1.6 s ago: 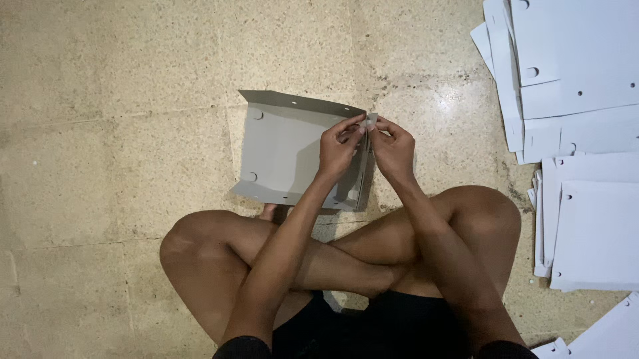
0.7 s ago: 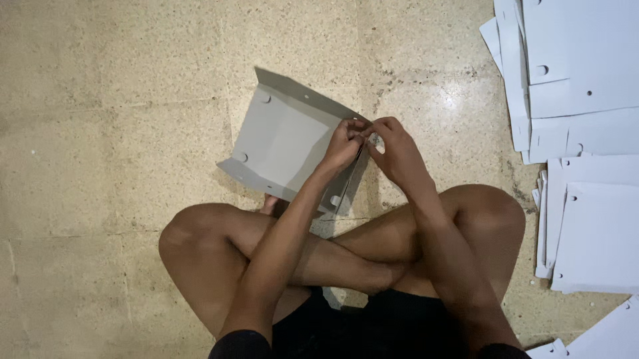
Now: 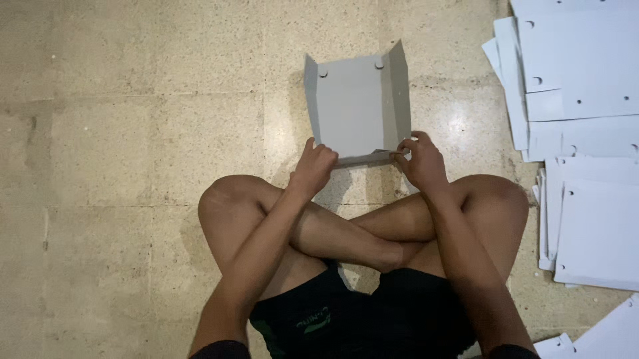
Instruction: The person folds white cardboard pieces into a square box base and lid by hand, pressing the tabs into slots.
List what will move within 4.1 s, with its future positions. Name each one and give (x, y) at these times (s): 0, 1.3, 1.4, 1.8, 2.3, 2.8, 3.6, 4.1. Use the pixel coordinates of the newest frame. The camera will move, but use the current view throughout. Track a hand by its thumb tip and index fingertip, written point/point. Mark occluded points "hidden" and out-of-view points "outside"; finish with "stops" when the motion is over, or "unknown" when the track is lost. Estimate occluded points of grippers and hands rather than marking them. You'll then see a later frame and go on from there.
grey cardboard box base: (356, 108) (360, 142) (362, 140) (362, 136) (364, 140) (366, 143) (369, 146) (350, 140)
left hand: (332, 165)/(330, 164) (320, 106)/(317, 90) (317, 106)/(316, 90) (316, 96)/(315, 84) (325, 98)/(324, 79) (350, 116)/(347, 111) (356, 120)/(350, 104) (393, 124)/(402, 102)
right hand: (396, 155)/(400, 152) (406, 108)/(411, 95) (403, 103)/(404, 92) (403, 89)/(411, 84) (399, 90)/(413, 92) (407, 92)/(410, 89) (411, 103)/(415, 100) (410, 109)/(418, 106)

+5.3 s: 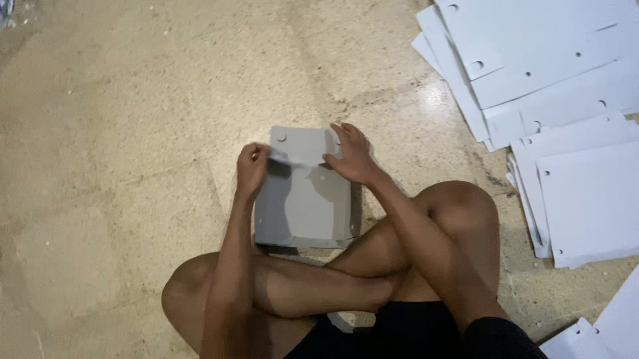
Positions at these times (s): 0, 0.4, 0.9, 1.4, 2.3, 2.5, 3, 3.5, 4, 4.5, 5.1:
grey cardboard box base: (305, 189) (302, 204) (307, 175) (296, 175) (281, 177) (280, 177) (279, 177) (277, 178) stops
left hand: (268, 147)/(269, 150) (267, 142)/(275, 151) (272, 141)/(267, 129) (338, 220)/(336, 223) (328, 206)/(328, 201) (326, 207)/(330, 201) (325, 209)/(329, 202) (323, 206)/(327, 199) (326, 207)/(331, 198) (323, 206)/(328, 197) (325, 201)/(327, 193)
right hand: (324, 157)/(333, 127) (312, 155)/(320, 154) (343, 145)/(345, 156) (335, 206)/(350, 197) (332, 203)/(340, 186) (331, 207)/(338, 187) (332, 207)/(330, 191) (330, 207)/(336, 186) (330, 208)/(336, 186) (330, 209)/(332, 188) (333, 208)/(328, 201)

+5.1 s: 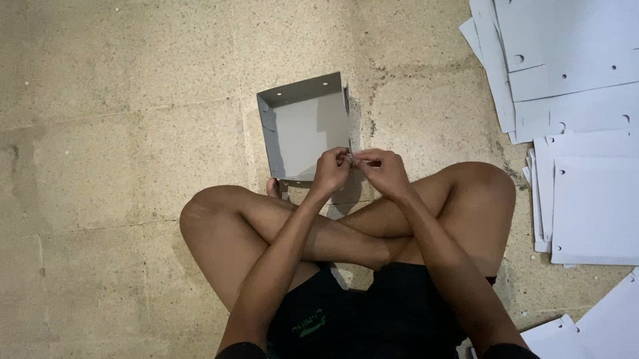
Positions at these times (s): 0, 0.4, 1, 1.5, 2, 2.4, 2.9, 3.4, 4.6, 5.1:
grey cardboard box base: (306, 128) (327, 146) (328, 151) (324, 149) (321, 150) (318, 150) (321, 150) (324, 123) (337, 113) (334, 120)
black smartphone: hidden hidden hidden hidden hidden hidden hidden hidden (504, 285) (527, 291)
left hand: (348, 157)/(351, 151) (355, 182)/(353, 182) (366, 132)/(357, 126) (367, 143)/(370, 136) (364, 134)/(368, 129) (361, 133)/(362, 124) (372, 149)/(375, 144) (360, 165)/(365, 160) (354, 170)/(356, 158) (362, 164)/(358, 167)
right hand: (359, 160)/(354, 153) (372, 135)/(378, 129) (382, 136)/(379, 134) (379, 136)/(378, 133) (373, 135)/(373, 129) (369, 141)/(365, 132) (381, 137)/(376, 135) (378, 143)/(381, 146) (487, 291)/(524, 300) (507, 209)/(532, 198)

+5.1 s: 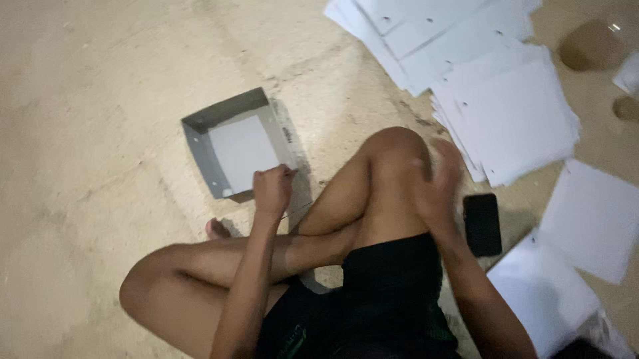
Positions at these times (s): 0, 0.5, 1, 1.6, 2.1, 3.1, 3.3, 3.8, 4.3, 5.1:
grey cardboard box base: (240, 145) (250, 155) (264, 149) (266, 139) (255, 126) (203, 165) (181, 148) stops
white and grey cardboard lid: (514, 122) (514, 122) (514, 122) (514, 122) (514, 122) (514, 122) (507, 131) (510, 134) (547, 115) (544, 129)
flat white cardboard sheet: hidden hidden hidden hidden hidden hidden hidden hidden (522, 101) (477, 118)
left hand: (290, 172)/(288, 176) (205, 172)/(163, 169) (221, 171)/(193, 160) (245, 191)/(219, 160) (205, 173)/(162, 165) (264, 183)/(246, 166) (292, 147)/(274, 124) (474, 148)/(491, 143) (506, 134)/(529, 102) (464, 162)/(462, 143)
right hand: (419, 160)/(435, 141) (304, 173)/(311, 171) (299, 151)/(299, 112) (282, 194)/(271, 121) (300, 180)/(300, 129) (483, 144)/(516, 122) (482, 153)/(511, 135) (487, 164)/(495, 147) (572, 145)/(584, 128) (595, 158)/(597, 139)

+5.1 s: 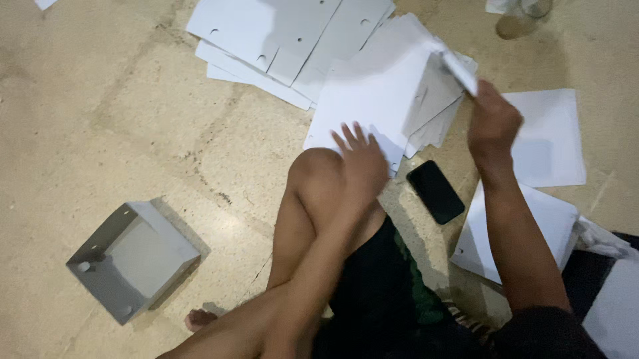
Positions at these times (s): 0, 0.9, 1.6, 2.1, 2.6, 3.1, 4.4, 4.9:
white and grey cardboard lid: (444, 85) (408, 72) (227, 181) (221, 179) (218, 176) (218, 174) (249, 227) (244, 237)
flat white cardboard sheet: (364, 115) (372, 143) (378, 114) stops
left hand: (377, 156)/(371, 138) (337, 140)/(324, 122) (208, 243)/(195, 234) (216, 251)/(210, 237) (198, 247)/(202, 246) (203, 240)/(205, 236) (214, 180)/(219, 177) (188, 209)/(190, 205)
right hand: (482, 102)/(476, 85) (454, 127)/(481, 169) (241, 173)/(241, 155) (249, 176)/(245, 167) (255, 160)/(253, 151) (236, 212)/(242, 167) (232, 174)/(223, 170) (208, 199)/(203, 196)

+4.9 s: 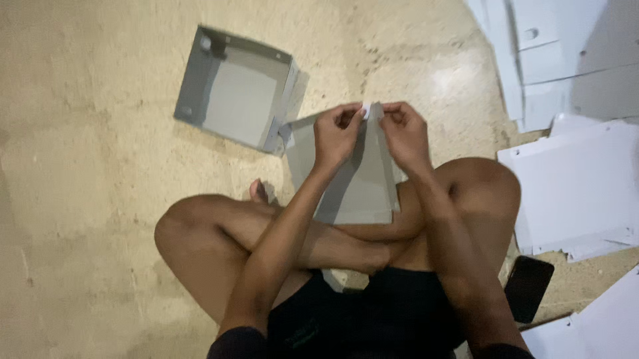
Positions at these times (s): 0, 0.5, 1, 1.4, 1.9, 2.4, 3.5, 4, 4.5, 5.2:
white and grey cardboard lid: (344, 168) (340, 168) (340, 169) (337, 170) (338, 169) (374, 76) (364, 85) (362, 75) (337, 66) (335, 75)
left hand: (362, 112)/(362, 108) (372, 119)/(371, 110) (370, 114)/(370, 110) (365, 115)/(367, 111) (372, 114)/(373, 109) (416, 123)/(419, 106) (338, 147)/(337, 140) (360, 146)/(363, 139) (359, 134)/(360, 125) (359, 133)/(367, 124)
right hand: (382, 119)/(378, 110) (380, 113)/(379, 112) (376, 117)/(378, 113) (375, 122)/(371, 114) (389, 127)/(381, 106) (423, 127)/(423, 120) (403, 136)/(414, 111) (378, 132)/(385, 124) (376, 132)/(378, 114) (371, 131)/(381, 111)

